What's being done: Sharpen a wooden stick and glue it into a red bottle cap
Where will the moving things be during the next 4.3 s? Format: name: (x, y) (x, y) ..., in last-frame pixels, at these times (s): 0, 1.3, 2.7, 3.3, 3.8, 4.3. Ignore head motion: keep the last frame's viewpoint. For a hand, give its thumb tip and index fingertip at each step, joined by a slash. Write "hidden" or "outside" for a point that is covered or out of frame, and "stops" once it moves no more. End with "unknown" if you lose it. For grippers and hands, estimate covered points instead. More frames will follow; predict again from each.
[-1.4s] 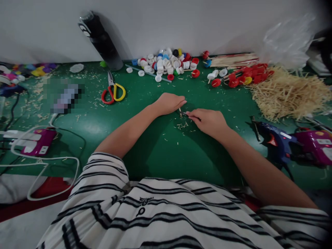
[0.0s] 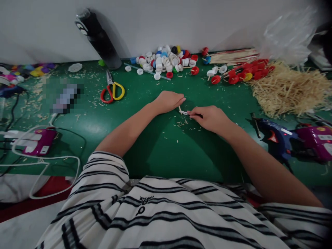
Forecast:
small craft knife with dark handle: (191, 114) (191, 116) (162, 152) (192, 138) (187, 123) (190, 112)
right hand: (193, 115)/(188, 116) (194, 118)/(189, 118) (163, 166)/(164, 152) (190, 141)/(188, 139) (188, 127)/(192, 125) (196, 117)/(185, 107)

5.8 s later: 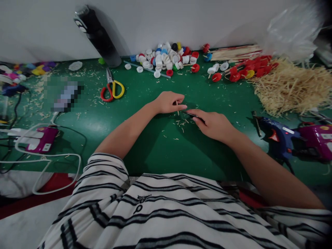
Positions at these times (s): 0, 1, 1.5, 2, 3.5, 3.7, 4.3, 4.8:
thin wooden stick: (177, 108) (181, 112) stops
right hand: (195, 119)/(188, 112) (192, 115)/(190, 117) (193, 117)/(193, 121) (193, 116)/(192, 119) (194, 119)/(192, 122) (195, 120)/(192, 122) (198, 122)/(194, 123) (194, 118)/(190, 120)

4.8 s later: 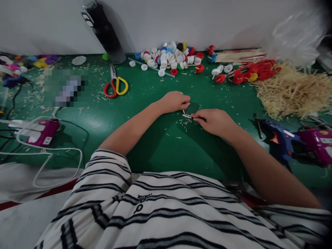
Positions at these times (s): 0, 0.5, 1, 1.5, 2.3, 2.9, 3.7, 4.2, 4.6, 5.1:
small craft knife with dark handle: (193, 117) (199, 120) (197, 116) (193, 114) (193, 115) (196, 118) (193, 113) (194, 116) (197, 118) (193, 113)

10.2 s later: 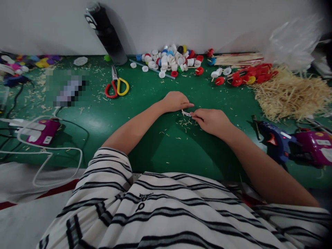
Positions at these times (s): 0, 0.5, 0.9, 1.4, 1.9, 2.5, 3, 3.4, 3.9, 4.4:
left hand: (195, 104)/(178, 106) (195, 104)/(178, 105) (192, 106)/(179, 106) (193, 105)/(178, 105) (191, 106)/(180, 107) (192, 105)/(180, 105) (192, 106)/(180, 106) (193, 103)/(181, 107) (188, 102)/(188, 107) (190, 102)/(189, 106)

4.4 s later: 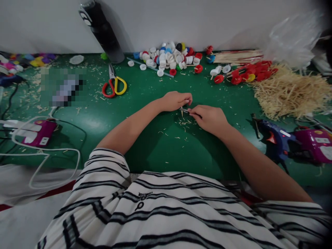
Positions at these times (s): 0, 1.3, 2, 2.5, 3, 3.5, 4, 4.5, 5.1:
small craft knife with dark handle: (190, 113) (192, 120) (191, 114) (191, 115) (192, 116) (193, 121) (191, 115) (192, 117) (191, 115)
right hand: (192, 113)/(190, 116) (194, 120)/(192, 123) (193, 114)/(191, 116) (193, 116)/(192, 119) (194, 118)/(192, 121) (196, 121)/(192, 123) (193, 116)/(191, 119) (195, 119)/(193, 121) (193, 116)/(190, 118)

